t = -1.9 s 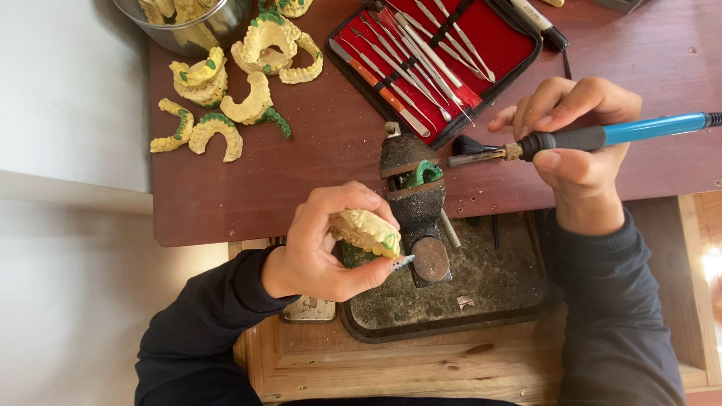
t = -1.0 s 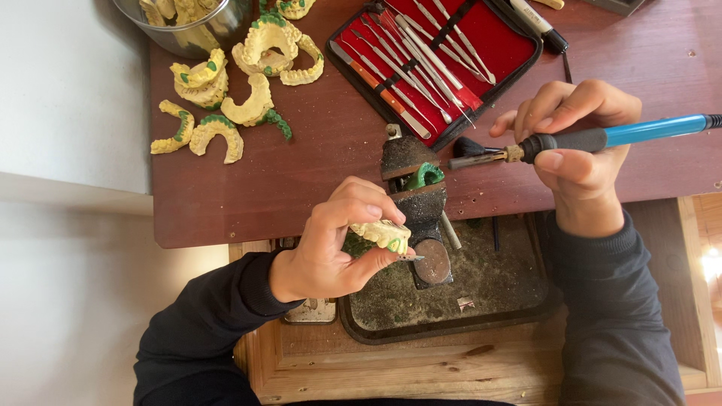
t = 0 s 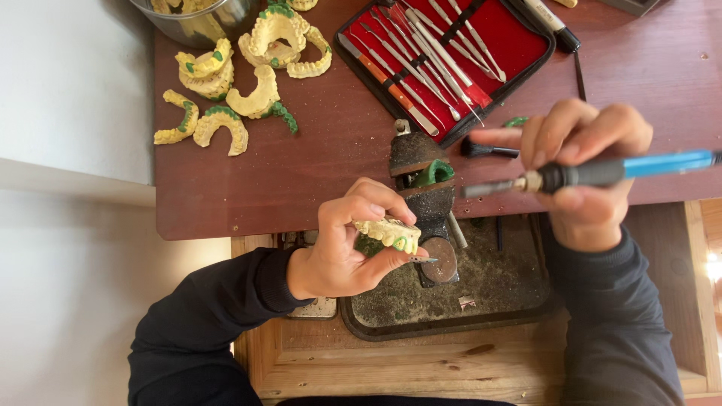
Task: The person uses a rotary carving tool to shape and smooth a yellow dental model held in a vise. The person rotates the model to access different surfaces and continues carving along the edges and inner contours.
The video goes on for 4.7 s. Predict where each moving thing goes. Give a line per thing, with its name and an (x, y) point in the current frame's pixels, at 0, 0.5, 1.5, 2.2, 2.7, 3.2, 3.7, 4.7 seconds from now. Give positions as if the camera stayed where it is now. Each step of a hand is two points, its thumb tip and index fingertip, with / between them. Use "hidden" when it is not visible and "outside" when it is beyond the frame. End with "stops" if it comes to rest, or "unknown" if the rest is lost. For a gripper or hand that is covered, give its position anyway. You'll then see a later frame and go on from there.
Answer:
blue-handled electric carving tool: (600, 173) (564, 231) stops
right hand: (558, 193)/(569, 162) (520, 253)/(533, 232) (512, 252)/(530, 233) stops

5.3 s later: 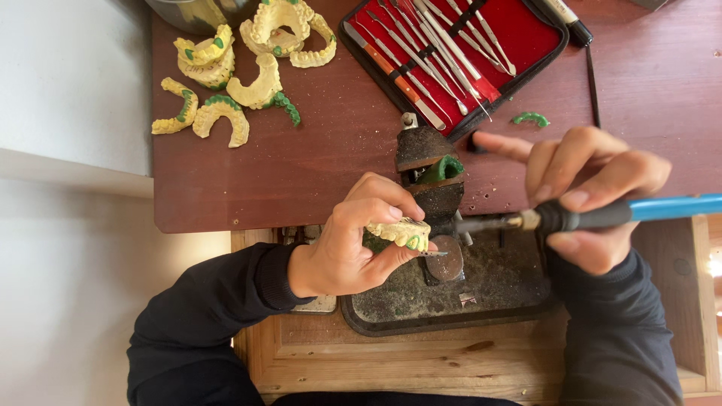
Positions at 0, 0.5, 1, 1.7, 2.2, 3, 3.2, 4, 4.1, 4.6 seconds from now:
blue-handled electric carving tool: (592, 215) (608, 146) (605, 146) (606, 144) (606, 143) (578, 226) (575, 226) (576, 225) (577, 225) (592, 208)
left hand: (422, 246)/(395, 219) (424, 250)/(405, 214) (426, 250)/(412, 213) (423, 250)/(412, 213) (424, 249)/(410, 213) stops
right hand: (556, 235)/(575, 210) (572, 159)/(585, 135) (563, 152)/(580, 136) (564, 151)/(580, 134) (566, 149)/(578, 131) (536, 247)/(548, 224) (531, 246)/(545, 223) (532, 245)/(548, 223) (532, 245)/(547, 221) (552, 229)/(570, 197)

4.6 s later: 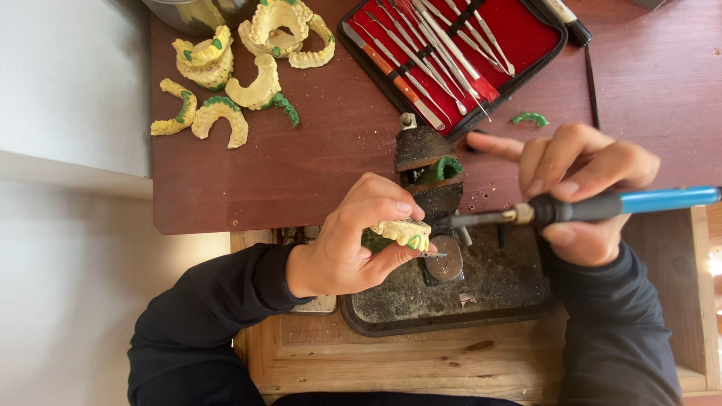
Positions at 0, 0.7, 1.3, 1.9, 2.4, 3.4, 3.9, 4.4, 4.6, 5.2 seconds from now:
blue-handled electric carving tool: (590, 208) (609, 140) (612, 141) (578, 222) (575, 221) (578, 220) (592, 210) (607, 144) stops
right hand: (550, 229)/(569, 196) (561, 148)/(574, 130) (565, 149)/(573, 130) (536, 246)/(547, 217) (531, 242)/(546, 216) (533, 243)/(547, 216) (548, 231)/(565, 204) (560, 153)/(575, 133) stops

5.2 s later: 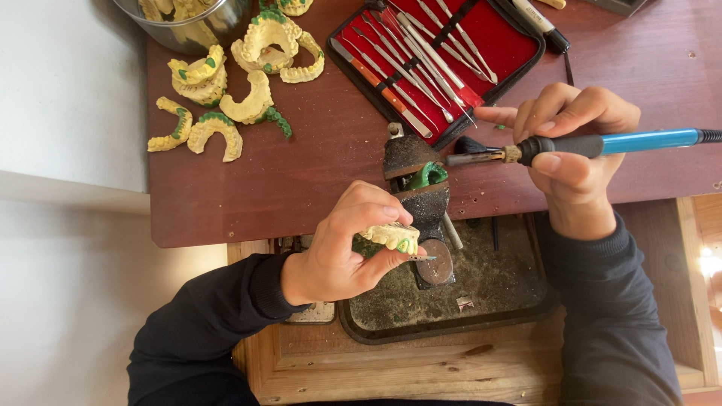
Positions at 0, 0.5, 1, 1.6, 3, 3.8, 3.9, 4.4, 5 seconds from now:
blue-handled electric carving tool: (582, 147) (584, 147) (580, 188) (555, 213) (553, 212) (555, 211) (556, 209) (589, 143) (590, 142)
left hand: (411, 251)/(394, 216) (412, 251)/(393, 217) (413, 255)/(389, 193) (411, 252)/(382, 180) (409, 252)/(384, 181) (409, 253)/(384, 183) (411, 253)/(385, 181) (413, 255)/(367, 188) (415, 255)/(386, 200)
right hand: (540, 155)/(549, 135) (541, 154)/(551, 137) (536, 210)/(551, 181) (513, 237)/(525, 213) (513, 238)/(522, 212) (516, 237)/(525, 211) (516, 236)/(528, 209) (552, 150)/(561, 135) (544, 153)/(553, 136)

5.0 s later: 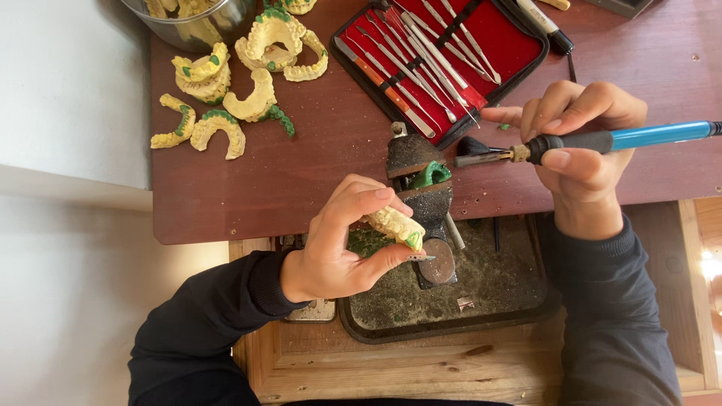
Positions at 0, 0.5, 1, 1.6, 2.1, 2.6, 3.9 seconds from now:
blue-handled electric carving tool: (593, 142) (594, 142) (599, 147) (561, 210) (561, 207) stops
right hand: (547, 153)/(556, 136) (548, 151)/(556, 133) (562, 155)/(570, 138) (522, 236)/(532, 208) (521, 232)/(534, 206) (523, 235)/(534, 207) (530, 231)/(540, 200)

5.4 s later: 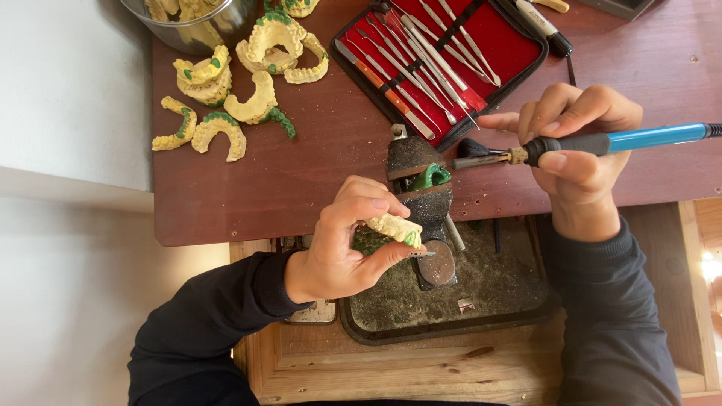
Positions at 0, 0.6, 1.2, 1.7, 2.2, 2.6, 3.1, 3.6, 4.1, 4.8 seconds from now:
yellow dental model with green wax: (394, 228) (391, 232) (390, 234) (390, 234) (389, 233) (389, 233) (389, 233) (390, 233) (388, 231) (384, 215)
blue-handled electric carving tool: (591, 144) (592, 143) (565, 209) (556, 217) (556, 215) (557, 216) (558, 216) (557, 215) (579, 203) (593, 146)
left hand: (413, 250)/(387, 209) (409, 248)/(380, 216) (408, 248)/(380, 221) (403, 247)/(378, 223) (404, 248)/(379, 221) (400, 249)/(379, 222) (403, 248)/(377, 222) (402, 247)/(376, 222) (411, 249)/(372, 215) (396, 244)/(369, 179)
right hand: (544, 155)/(555, 137) (546, 152)/(557, 135) (531, 237)/(537, 204) (516, 239)/(530, 214) (516, 236)/(532, 214) (516, 236)/(530, 214) (516, 236)/(531, 215) (516, 236)/(530, 215) (539, 223)/(553, 196) (548, 153)/(555, 137)

